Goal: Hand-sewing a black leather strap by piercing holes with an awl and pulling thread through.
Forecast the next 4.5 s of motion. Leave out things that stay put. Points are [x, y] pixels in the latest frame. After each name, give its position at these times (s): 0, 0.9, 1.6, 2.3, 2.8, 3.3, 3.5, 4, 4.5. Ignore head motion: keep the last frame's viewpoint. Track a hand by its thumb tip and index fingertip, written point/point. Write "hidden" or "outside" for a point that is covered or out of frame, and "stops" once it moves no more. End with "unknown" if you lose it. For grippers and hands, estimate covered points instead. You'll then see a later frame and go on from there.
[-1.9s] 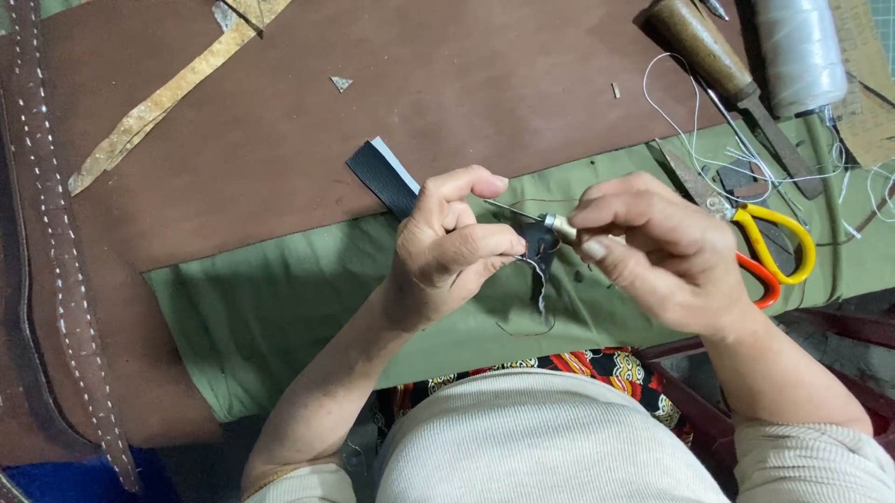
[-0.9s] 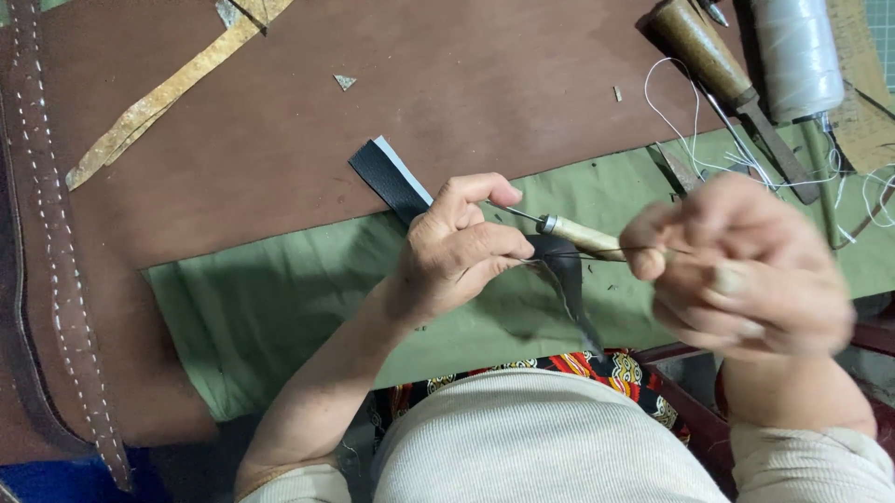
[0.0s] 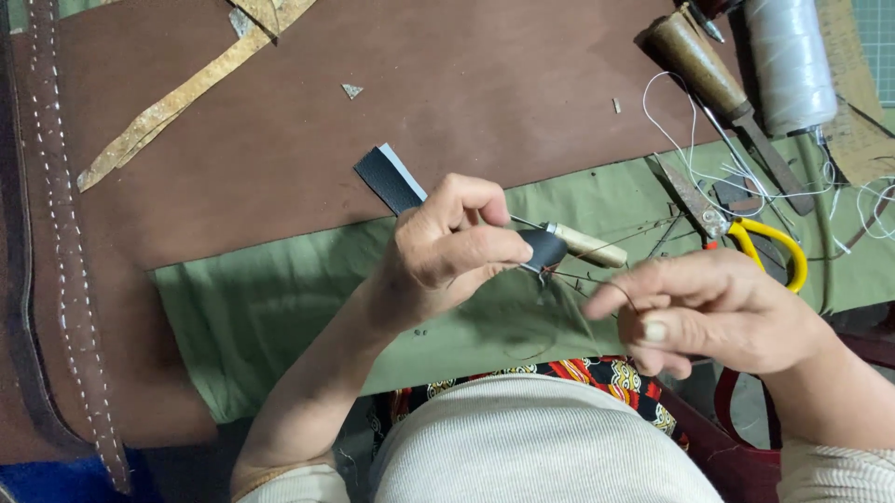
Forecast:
black leather strap: [537, 249] [508, 234] [489, 224] [461, 232] [477, 222] [464, 229] [458, 228] stops
brown sewing thread: [580, 279] [612, 234] [638, 234] hidden hidden [558, 62] [557, 56] [600, 58] [562, 106]
left hand: [514, 241]/[522, 252] [486, 216]/[493, 230] [469, 207]/[473, 212] [445, 195]/[445, 205] [468, 198]/[467, 206] [448, 193]/[447, 198] [443, 196]/[441, 198] [452, 198]/[451, 200] [448, 191]/[443, 191]
right hand: [649, 333]/[594, 304] [697, 239]/[688, 234] [774, 296]/[742, 284] unknown

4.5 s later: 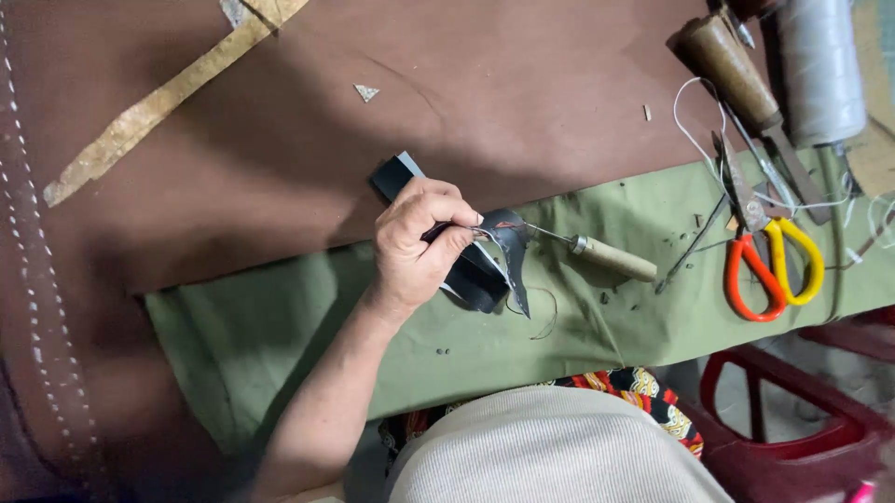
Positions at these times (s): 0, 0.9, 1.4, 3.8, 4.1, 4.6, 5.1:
black leather strap: [487, 254] [479, 268] [483, 272] [457, 256] [458, 265] [463, 255] [473, 252]
brown sewing thread: [589, 119] [512, 230] [532, 237] [585, 212] [637, 208] [680, 204] [679, 200]
left hand: [480, 217]/[477, 218] [490, 226]/[484, 223] [495, 229]/[493, 230] [467, 200]/[460, 195] [469, 214]/[463, 205] [476, 233]/[480, 231] [480, 229]/[484, 229]

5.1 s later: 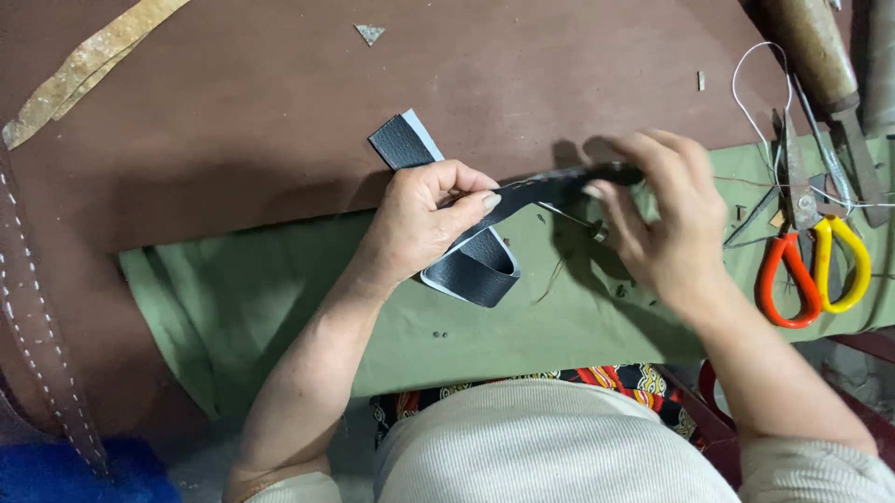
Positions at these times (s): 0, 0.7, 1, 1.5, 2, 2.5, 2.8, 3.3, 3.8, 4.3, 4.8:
black leather strap: [482, 224] [489, 217] [490, 218] [488, 219] [488, 219] [503, 233] [596, 148] [633, 196] [635, 207] [629, 214] [615, 216]
wooden-handled awl: [604, 233] [762, 268] [587, 270] [560, 254] [560, 253] [570, 243] [603, 236] [635, 244] [697, 279] hidden hidden
brown sewing thread: [734, 180] [695, 177] [696, 176] [689, 175] [689, 174] [717, 177] [804, 181] [828, 205] [832, 191] [712, 138] [676, 143]
left hand: [493, 198]/[498, 198] [497, 193]/[506, 193] [496, 194]/[505, 192] [495, 197]/[500, 185] [496, 198]/[501, 183] [508, 185]/[526, 173] [578, 197]/[591, 174] [604, 241]/[632, 228] [627, 264]/[649, 247] [636, 267]/[644, 259] [607, 258]/[619, 259]
right hand: [601, 185]/[618, 156] [734, 290]/[737, 246] [582, 291]/[567, 244] [547, 268]/[540, 231] [548, 268]/[540, 232] [549, 261]/[550, 217] [551, 241]/[567, 200] [591, 233]/[599, 215] [642, 208]/[634, 231] [657, 206]/[650, 251] [656, 203]/[638, 244]

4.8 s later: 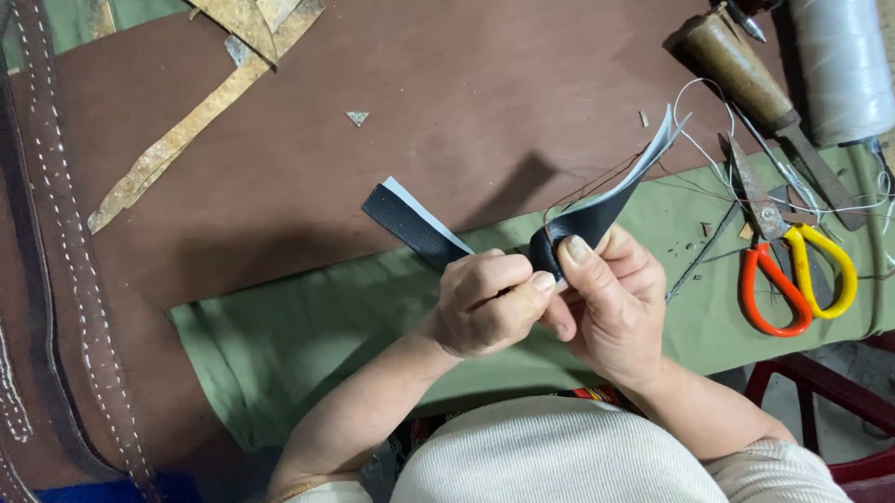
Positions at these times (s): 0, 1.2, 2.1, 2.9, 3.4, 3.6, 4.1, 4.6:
black leather strap: [545, 249] [550, 238] [578, 163] [550, 40] [548, 27] [547, 7] [546, 72] [555, 188]
wooden-handled awl: hidden hidden hidden hidden hidden hidden [511, 117] [498, 212]
brown sewing thread: [587, 184] [577, 191] hidden hidden hidden hidden hidden [539, 150]
left hand: [552, 285]/[552, 285] [550, 269]/[559, 270] [564, 193]/[573, 188] [539, 63]/[548, 42] [531, 39]/[540, 27] [521, 25]/[530, 17] [517, 79]/[519, 52] [524, 146]/[524, 137]
right hand: [572, 236]/[565, 271] [581, 236]/[579, 262] [598, 161]/[585, 195] [585, 49]/[572, 81] [588, 42]/[576, 70] [565, 17]/[553, 54] [690, 225]/[732, 242] [592, 163]/[538, 146]

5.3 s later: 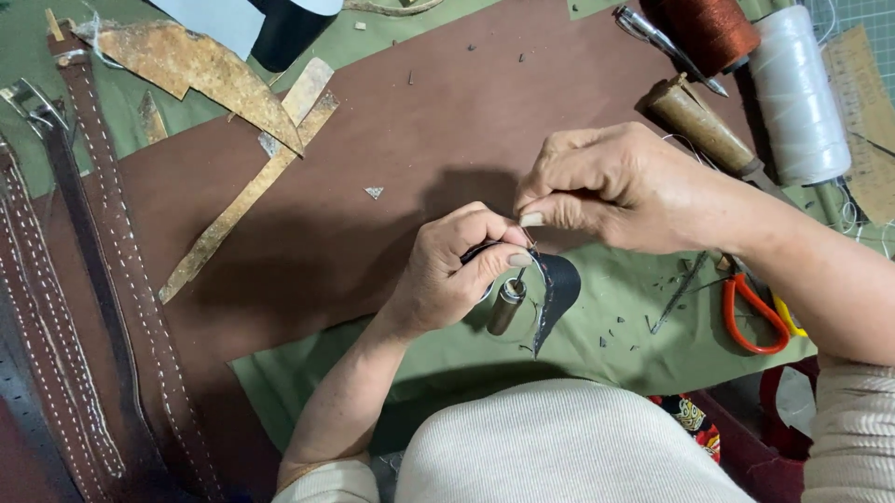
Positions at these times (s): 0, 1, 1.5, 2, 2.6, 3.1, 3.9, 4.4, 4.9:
black leather strap: [552, 279] [539, 278] [522, 238] [475, 217] [480, 215] stops
wooden-handled awl: [508, 302] [486, 306] [504, 295] [504, 241] [520, 246] [531, 245] [535, 251] [539, 273] [527, 244]
brown sewing thread: [529, 235] [533, 235] [547, 324] [569, 184] [577, 181] stops
left hand: [524, 251]/[520, 248] [511, 249]/[509, 252] [493, 234]/[488, 237] [460, 190]/[458, 195] [462, 193]/[459, 192] [464, 199]/[474, 178] [466, 206]/[458, 192] [450, 201]/[455, 191] [462, 202]/[460, 196]
right hand: [527, 220]/[520, 222] [555, 237]/[541, 239] [537, 140]/[541, 105] [498, 246]/[490, 236] [516, 253]/[505, 246] [524, 263]/[518, 233] [522, 270]/[527, 235] [538, 255]/[515, 273] [511, 262]/[519, 225]

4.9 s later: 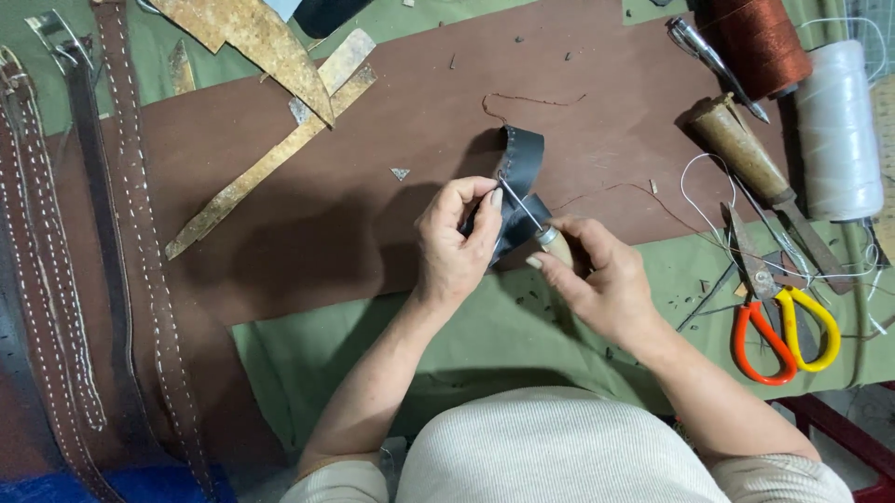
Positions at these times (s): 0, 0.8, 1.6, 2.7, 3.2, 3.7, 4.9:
black leather strap: [515, 203] [510, 210] [472, 222] [462, 218] [449, 216] [459, 222] [467, 227]
wooden-handled awl: [555, 245] [555, 273] [604, 248] [545, 285] stops
brown sewing thread: [615, 186] [611, 185] [529, 151] [536, 225] [560, 219] [577, 215] [609, 230]
left hand: [494, 193]/[493, 187] [485, 193]/[484, 188] [441, 181]/[442, 176] [427, 163]/[430, 160] [401, 151]/[404, 148] [439, 169]/[447, 163] [433, 212]/[448, 211]
right hand: [534, 261]/[547, 225] [556, 261]/[529, 273] [592, 266]/[599, 242] [699, 357]/[695, 362] unknown

